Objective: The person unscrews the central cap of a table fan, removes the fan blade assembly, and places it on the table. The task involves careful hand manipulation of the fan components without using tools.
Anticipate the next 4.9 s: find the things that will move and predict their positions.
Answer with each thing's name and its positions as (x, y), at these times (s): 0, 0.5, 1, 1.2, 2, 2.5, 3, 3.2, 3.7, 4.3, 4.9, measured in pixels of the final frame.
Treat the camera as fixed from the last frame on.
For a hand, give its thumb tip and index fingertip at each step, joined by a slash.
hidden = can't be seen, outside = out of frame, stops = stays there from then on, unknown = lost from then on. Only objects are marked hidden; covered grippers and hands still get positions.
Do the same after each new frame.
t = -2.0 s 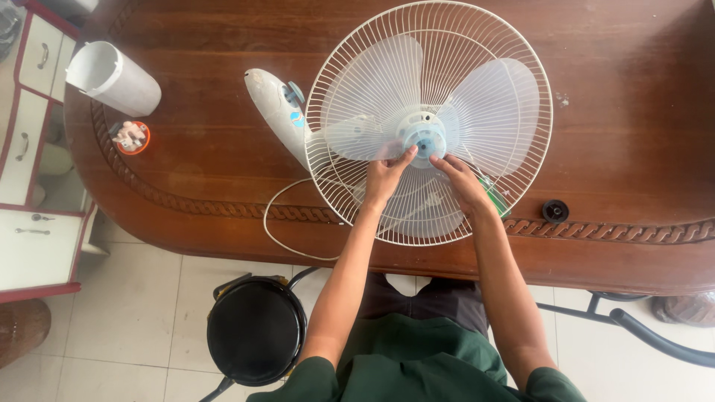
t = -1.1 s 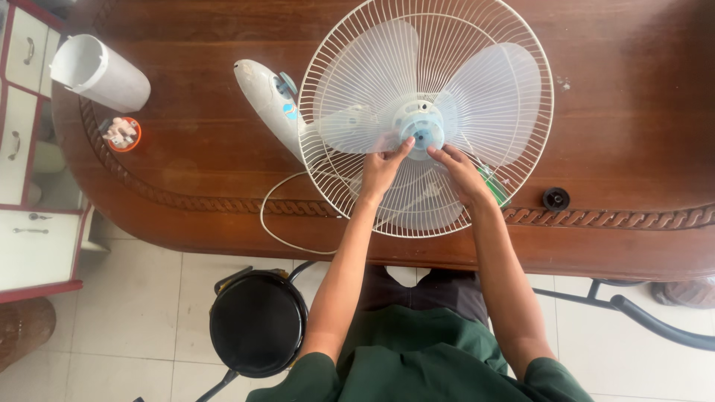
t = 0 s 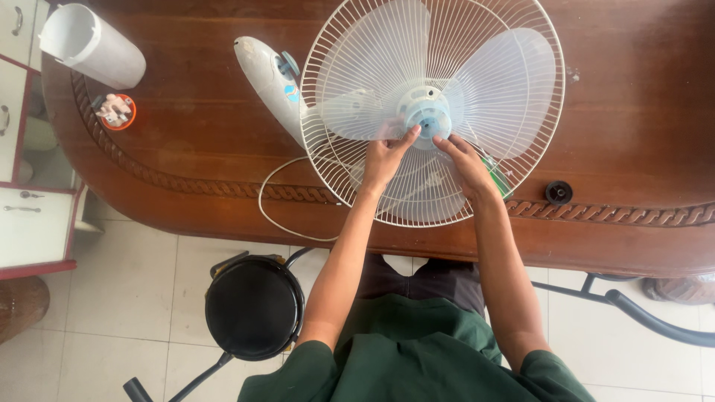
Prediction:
translucent three-blade fan propeller: (427, 119) (427, 119) (427, 118) (426, 117) (427, 119) (427, 120) (427, 130) (428, 133) (436, 150) (450, 156) (530, 139)
left hand: (418, 132)/(409, 125) (419, 131)/(409, 122) (418, 131)/(411, 126) (417, 130)/(411, 125) (418, 131)/(412, 127) (418, 131)/(411, 127) (418, 139)/(411, 134) (418, 141)/(412, 136) (426, 156)/(414, 145) (442, 162)/(429, 151) (502, 130)/(498, 134)
right hand: (438, 139)/(442, 136) (439, 139)/(442, 135) (438, 139)/(440, 135) (439, 138)/(437, 133) (438, 139)/(437, 133) (439, 141)/(435, 135) (437, 145)/(434, 139) (439, 149)/(435, 143) (445, 166)/(442, 152) (459, 175)/(452, 164) (539, 162)/(523, 149)

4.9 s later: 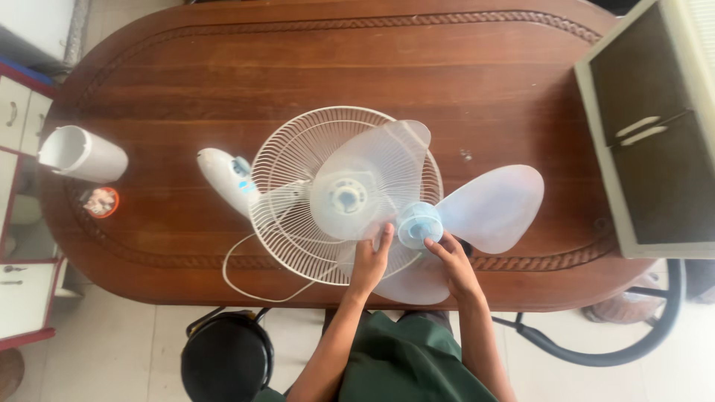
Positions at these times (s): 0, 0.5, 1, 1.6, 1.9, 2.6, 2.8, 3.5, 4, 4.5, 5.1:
translucent three-blade fan propeller: (419, 224) (496, 225) (520, 218) (504, 223) (475, 219) (475, 227) (474, 225) (541, 215) (540, 185) (512, 167) (495, 167)
left hand: (390, 224)/(396, 221) (447, 227)/(449, 219) (511, 261)/(485, 225) (505, 285)/(492, 246) (479, 270)/(466, 236) (449, 240)/(452, 233) (450, 234)/(457, 223) (511, 220)/(513, 213) (509, 195)/(503, 190) (501, 196)/(489, 179) (486, 196)/(474, 176)
right hand: (428, 241)/(423, 227) (496, 243)/(491, 225) (518, 240)/(531, 218) (493, 258)/(512, 232) (466, 264)/(486, 225) (471, 270)/(480, 248) (502, 267)/(526, 246) (542, 242)/(552, 225) (543, 210)/(549, 198) (515, 189)/(519, 178) (501, 187)/(503, 177)

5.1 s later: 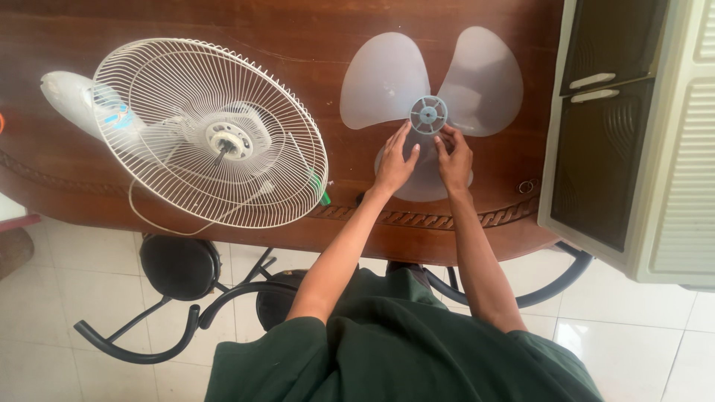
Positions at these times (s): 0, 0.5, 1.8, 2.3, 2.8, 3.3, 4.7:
translucent three-blade fan propeller: (428, 115) (427, 115) (414, 142) stops
left hand: (417, 148)/(408, 121) (417, 148)/(408, 122) (388, 212)/(379, 222) (364, 225)/(350, 237) (299, 224)/(288, 233) (288, 232)/(275, 238) (344, 226)/(341, 207)
right hand: (437, 139)/(444, 126) (435, 138)/(442, 126) (418, 202)/(424, 187) (380, 222)/(382, 208) (329, 220)/(334, 208) (315, 234)/(320, 222) (342, 210)/(346, 190)

